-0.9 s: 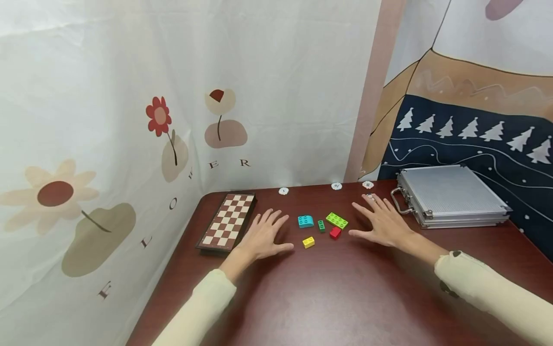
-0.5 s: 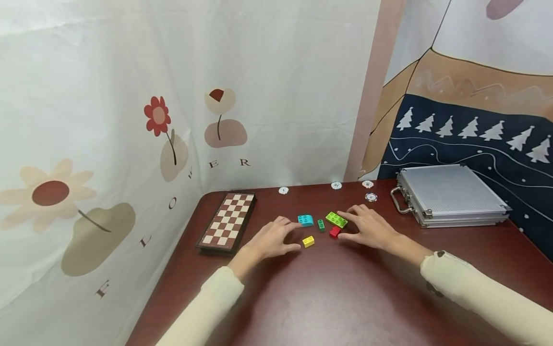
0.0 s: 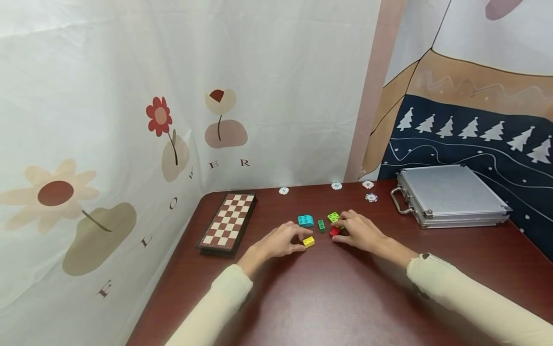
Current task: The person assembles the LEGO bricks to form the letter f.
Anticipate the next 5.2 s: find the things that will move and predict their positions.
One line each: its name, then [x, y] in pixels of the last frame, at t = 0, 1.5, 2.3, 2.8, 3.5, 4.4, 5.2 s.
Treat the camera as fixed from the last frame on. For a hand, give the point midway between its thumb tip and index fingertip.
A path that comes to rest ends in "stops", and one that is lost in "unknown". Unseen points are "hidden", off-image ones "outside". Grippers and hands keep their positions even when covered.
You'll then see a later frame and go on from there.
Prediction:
red LEGO brick: [334, 232] [330, 242] [309, 241] stops
right hand: [325, 233] [321, 243] [302, 244] [299, 244] [299, 245] [311, 230] [330, 221]

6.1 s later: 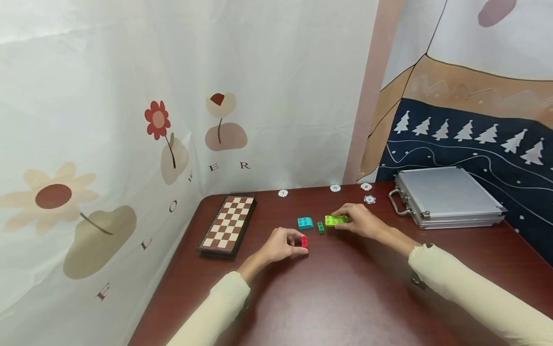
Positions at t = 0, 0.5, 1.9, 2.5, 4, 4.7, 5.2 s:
lime green LEGO brick: [336, 220] [320, 229] [307, 240] stops
small dark green LEGO brick: [321, 227] [321, 227] [321, 227] [321, 227] [321, 226] [312, 225] [304, 235]
right hand: [327, 222] [311, 231] [297, 243] [307, 225] [312, 226] [304, 226] [296, 238]

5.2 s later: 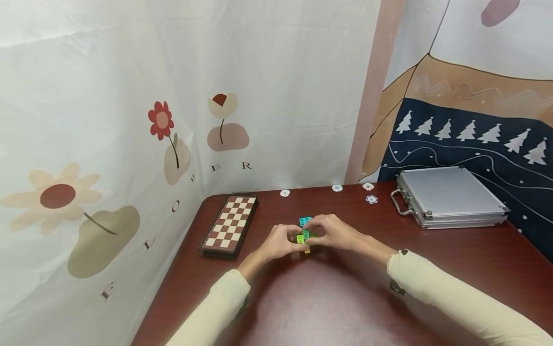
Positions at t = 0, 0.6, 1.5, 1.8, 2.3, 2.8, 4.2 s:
right hand: [298, 238] [295, 238] [296, 239] [295, 240] [307, 222] [304, 221] [307, 217]

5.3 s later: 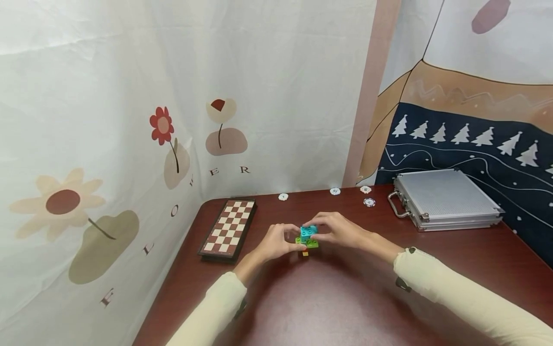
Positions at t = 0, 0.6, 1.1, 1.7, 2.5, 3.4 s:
yellow LEGO brick: [305, 254] [305, 254] [305, 254] [305, 254] [317, 252] [326, 247]
lime green LEGO brick: [308, 243] [308, 243] [308, 244] [308, 245] [320, 238] [329, 235]
small dark green LEGO brick: [304, 239] [304, 241] [304, 241] [305, 241] [318, 235] hidden
turquoise LEGO brick: [308, 232] [307, 233] [307, 234] [307, 234] [321, 228] [325, 225]
left hand: [298, 241] [298, 241] [298, 241] [298, 241] [311, 231] [315, 226]
right hand: [300, 235] [298, 237] [299, 238] [298, 239] [315, 228] [323, 225]

